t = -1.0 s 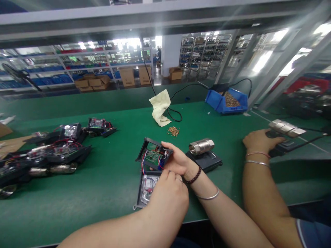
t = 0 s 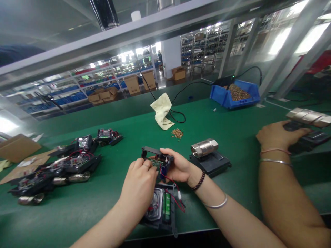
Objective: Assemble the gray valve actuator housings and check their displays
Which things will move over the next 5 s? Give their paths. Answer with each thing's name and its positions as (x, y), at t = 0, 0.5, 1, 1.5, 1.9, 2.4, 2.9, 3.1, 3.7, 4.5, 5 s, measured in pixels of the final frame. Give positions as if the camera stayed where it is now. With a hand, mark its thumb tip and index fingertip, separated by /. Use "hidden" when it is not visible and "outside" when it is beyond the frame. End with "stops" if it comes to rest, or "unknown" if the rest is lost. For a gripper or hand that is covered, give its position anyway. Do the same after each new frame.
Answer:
gray valve actuator housing: (159, 187) (160, 187) (160, 187) (158, 193) (158, 189) (158, 188) (158, 187) (157, 182) (158, 181) (156, 180) (156, 177)
left hand: (153, 171)/(156, 173) (153, 166)/(152, 165) (156, 176)/(161, 174) (168, 180)/(165, 189) (147, 163)/(158, 153) (149, 178)/(148, 186) (161, 168)/(168, 172) (169, 184)/(173, 187) (159, 186)/(169, 186) (170, 198)/(174, 182) (158, 202)/(174, 182)

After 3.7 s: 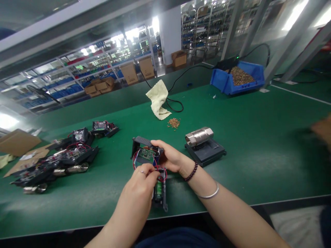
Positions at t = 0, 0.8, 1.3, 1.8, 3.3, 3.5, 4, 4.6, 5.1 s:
left hand: (150, 176)/(161, 175) (162, 187)/(166, 172) (151, 190)/(167, 171) (161, 179)/(170, 178) (157, 184)/(160, 180) (156, 191)/(159, 189) (159, 192)/(167, 197) (159, 199)/(165, 191) (161, 197)/(165, 195)

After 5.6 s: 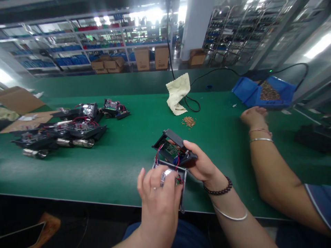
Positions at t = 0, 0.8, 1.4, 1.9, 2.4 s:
gray valve actuator housing: (171, 163) (174, 170) (164, 180) (165, 179) (156, 193)
left hand: (174, 179)/(174, 172) (180, 179)/(181, 164) (168, 182)/(144, 164) (166, 188)/(153, 169) (155, 181)/(159, 162)
right hand: (181, 141)/(169, 147) (182, 170)/(178, 156) (174, 186)/(174, 162) (173, 185)/(171, 162) (168, 202)/(159, 176)

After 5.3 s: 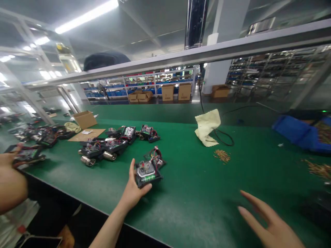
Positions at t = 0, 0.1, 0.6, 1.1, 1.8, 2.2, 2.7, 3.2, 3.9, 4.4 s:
gray valve actuator housing: (149, 169) (165, 185) (202, 212) (211, 198) (228, 199) (232, 205) (236, 206) (238, 206) (251, 203) (247, 205)
left hand: (150, 181)/(132, 160) (163, 202)/(144, 169) (200, 235)/(162, 198) outside/(188, 228) (204, 195)/(206, 204) (208, 184)/(212, 171) (211, 194)/(210, 187) (203, 194)/(207, 184) (231, 219)/(262, 225) (239, 217)/(232, 210)
right hand: (240, 202)/(238, 190) (224, 201)/(219, 189) (229, 213)/(207, 206) (210, 168)/(199, 171) (213, 169)/(204, 173) (216, 171)/(207, 175) (221, 173)/(206, 177) (215, 171)/(203, 174) (216, 171)/(207, 177) (217, 171)/(206, 175)

